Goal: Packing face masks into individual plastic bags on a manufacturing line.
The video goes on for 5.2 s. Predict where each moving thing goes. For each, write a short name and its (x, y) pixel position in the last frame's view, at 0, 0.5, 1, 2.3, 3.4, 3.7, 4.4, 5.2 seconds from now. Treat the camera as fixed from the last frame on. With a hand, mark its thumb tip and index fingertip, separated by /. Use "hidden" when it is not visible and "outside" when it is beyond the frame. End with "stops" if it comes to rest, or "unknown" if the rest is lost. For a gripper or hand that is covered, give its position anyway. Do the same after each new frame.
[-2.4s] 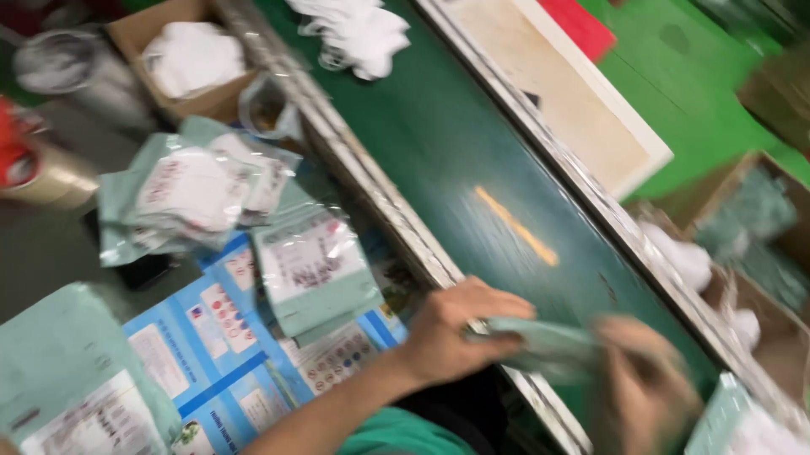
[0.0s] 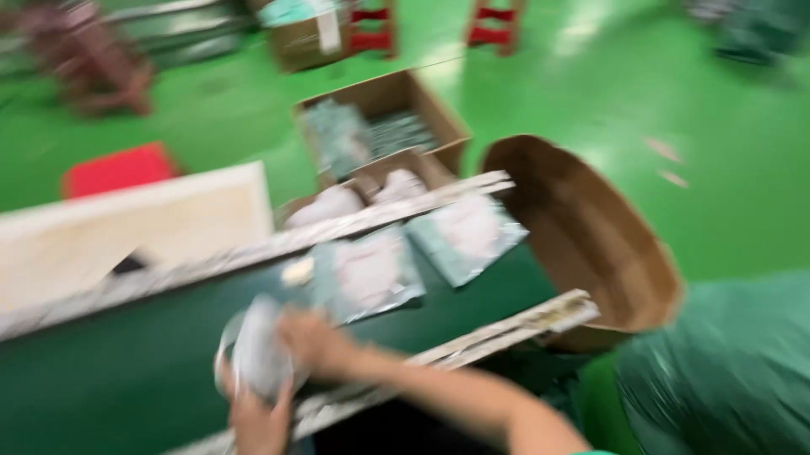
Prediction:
stack of white masks: (259, 348) (198, 218) outside outside outside outside hidden hidden
green plastic mask bag: hidden outside outside outside outside outside (283, 414) (343, 351)
left hand: (285, 395)/(235, 372) outside outside outside outside outside (242, 450)/(232, 452) outside
right hand: (286, 331)/(290, 322) (219, 204)/(214, 210) outside outside/(179, 385) outside (240, 390)/(235, 376) (298, 396)/(286, 359) outside

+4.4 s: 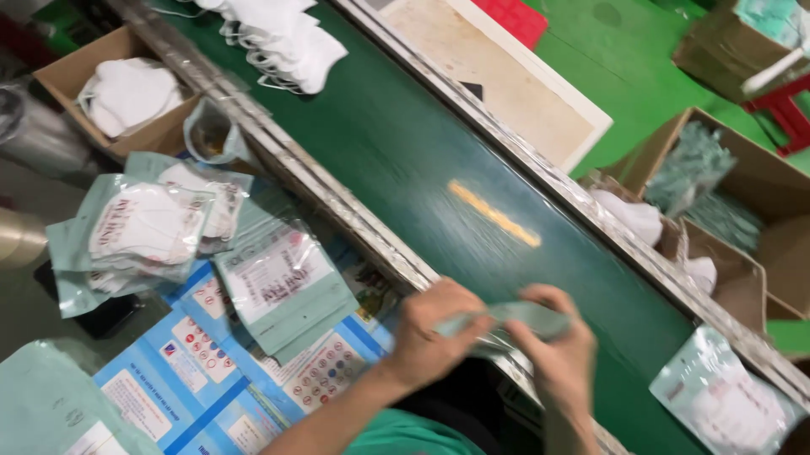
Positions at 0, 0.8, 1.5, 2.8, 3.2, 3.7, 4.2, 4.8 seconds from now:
green plastic mask bag: (500, 324) (580, 354) (663, 385) stops
stack of white masks: (294, 51) (272, 24) (466, 238) (331, 308) (329, 331) (343, 285) (396, 263) (401, 334)
green plastic mask bag: (281, 281) (281, 281) (281, 281) (275, 276) (286, 288) (310, 258) (381, 252) (405, 315)
left hand: (495, 324)/(488, 317) (283, 249)/(262, 220) (448, 267)/(419, 185) (313, 306)/(320, 284) (303, 306)/(303, 297) (354, 300)/(345, 283) (437, 348)/(440, 341) (360, 310)/(361, 306)
right hand: (518, 327)/(540, 298) (296, 58)/(265, 32) (463, 260)/(487, 204) (349, 293)/(340, 288) (347, 304)/(352, 298) (378, 283)/(392, 254) (436, 281)/(425, 276) (474, 283)/(476, 275)

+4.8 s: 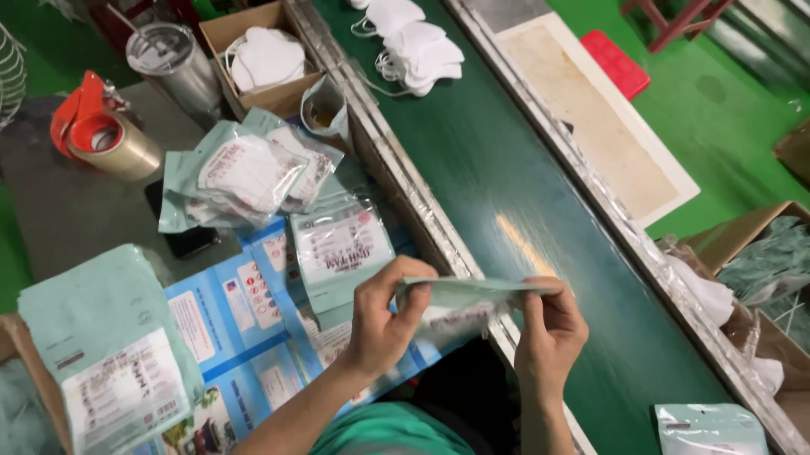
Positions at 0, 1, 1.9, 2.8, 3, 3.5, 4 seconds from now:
stack of white masks: (424, 57) (424, 57) (424, 57) (521, 228) (510, 231) (479, 202) (360, 207)
single white mask: hidden hidden (281, 46) (260, 51) stops
left hand: (426, 282)/(427, 280) (392, 95)/(387, 89) (260, 61)/(270, 40) (488, 217)/(497, 198) (470, 228)/(495, 214) (469, 198)/(480, 169) (348, 200)/(357, 172)
right hand: (533, 294)/(538, 286) (584, 334)/(592, 320) (419, 125)/(423, 51) (544, 233)/(590, 211) (511, 214)/(554, 184) (516, 155)/(493, 153) (406, 41)/(407, 36)

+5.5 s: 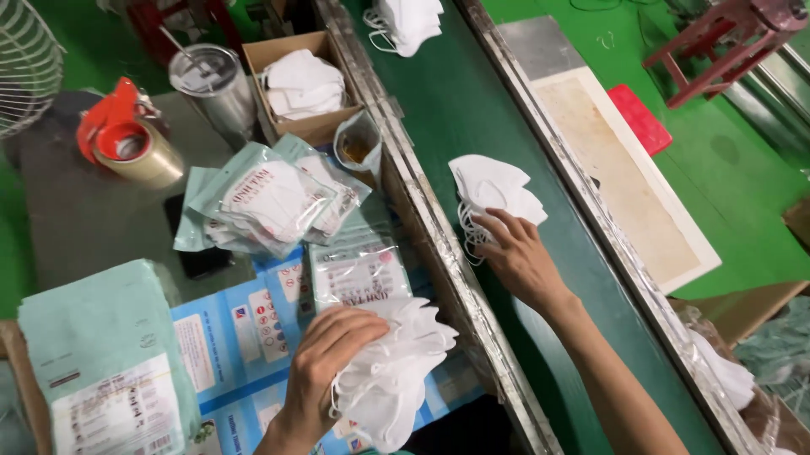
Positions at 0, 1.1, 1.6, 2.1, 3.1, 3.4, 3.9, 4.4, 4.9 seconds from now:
stack of white masks: (389, 367) (445, 386) (291, 43) (359, 146) (550, 376) (574, 385) (573, 319) (577, 325) (575, 338)
stack of white masks: (496, 196) (476, 221) (520, 257) (734, 377) (694, 367) (693, 352) (725, 358) stops
left hand: (384, 367)/(378, 326) (427, 327)/(434, 320) (280, 22)/outside (348, 146)/(350, 122) (544, 360)/(566, 336) (574, 366)/(596, 342) (548, 320)/(571, 304) (555, 345)/(575, 266) (551, 351)/(570, 276)
right hand: (488, 258)/(481, 251) (483, 227)/(505, 176) (524, 265)/(549, 233) (743, 374)/(750, 391) (692, 432)/(715, 368) (712, 381)/(716, 372) (575, 380)/(644, 316) (568, 349)/(657, 310) (551, 354)/(648, 319)

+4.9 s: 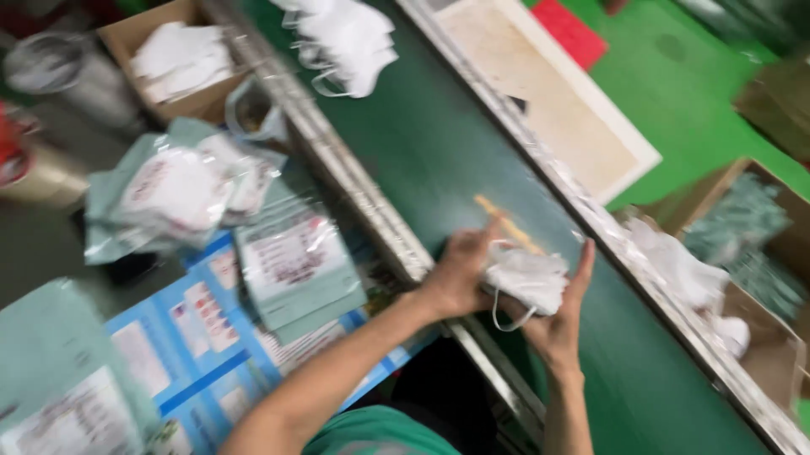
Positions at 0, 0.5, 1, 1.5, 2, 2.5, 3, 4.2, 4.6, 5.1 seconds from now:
stack of white masks: (523, 278) (521, 260) (337, 321) (341, 306) (382, 275) (456, 318) hidden hidden hidden outside
green plastic mask bag: (297, 265) (297, 260) (284, 269) (338, 249) (355, 250) (445, 311) (470, 334) hidden hidden (660, 435)
stack of white masks: (348, 42) (348, 42) (348, 42) (348, 42) (348, 42) (348, 42) (348, 42) (348, 42) (415, 110) (517, 272)
left hand: (502, 296)/(503, 218) (327, 285)/(333, 284) (322, 294)/(319, 289) (303, 315)/(251, 296) (387, 308)/(385, 290) (423, 315)/(421, 283) (471, 350)/(477, 337) (429, 290)/(425, 250) (363, 206)/(330, 143) (491, 286)/(480, 202)
right hand: (497, 300)/(584, 244) (538, 263)/(547, 245) (357, 297)/(365, 279) (397, 285)/(398, 268) (414, 306)/(411, 305) (484, 350)/(495, 335) (468, 364)/(474, 364) (487, 296)/(499, 240) (400, 127)/(384, 116) (514, 302)/(561, 241)

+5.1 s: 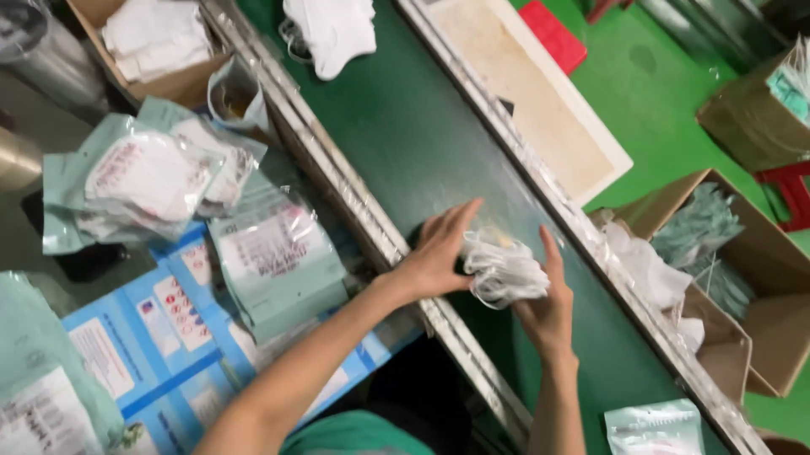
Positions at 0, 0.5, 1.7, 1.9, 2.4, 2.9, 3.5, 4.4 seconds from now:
stack of white masks: (504, 268) (499, 251) (333, 302) (322, 296) (383, 251) (418, 294) (434, 355) (648, 406)
green plastic mask bag: (276, 259) (276, 259) (318, 226) (297, 241) (348, 234) (394, 286) (435, 342) (638, 389)
left hand: (483, 281)/(476, 199) (476, 273)/(480, 217) (302, 317)/(285, 307) (333, 298)/(323, 266) (386, 295)/(380, 274) (413, 409)/(423, 390) (363, 308)/(368, 313) (413, 286)/(409, 249)
right hand: (504, 297)/(551, 239) (495, 279)/(518, 240) (372, 284)/(377, 270) (364, 285)/(383, 257) (430, 289)/(431, 266) (469, 300)/(489, 269) (503, 330)/(543, 302) (464, 312)/(496, 257)

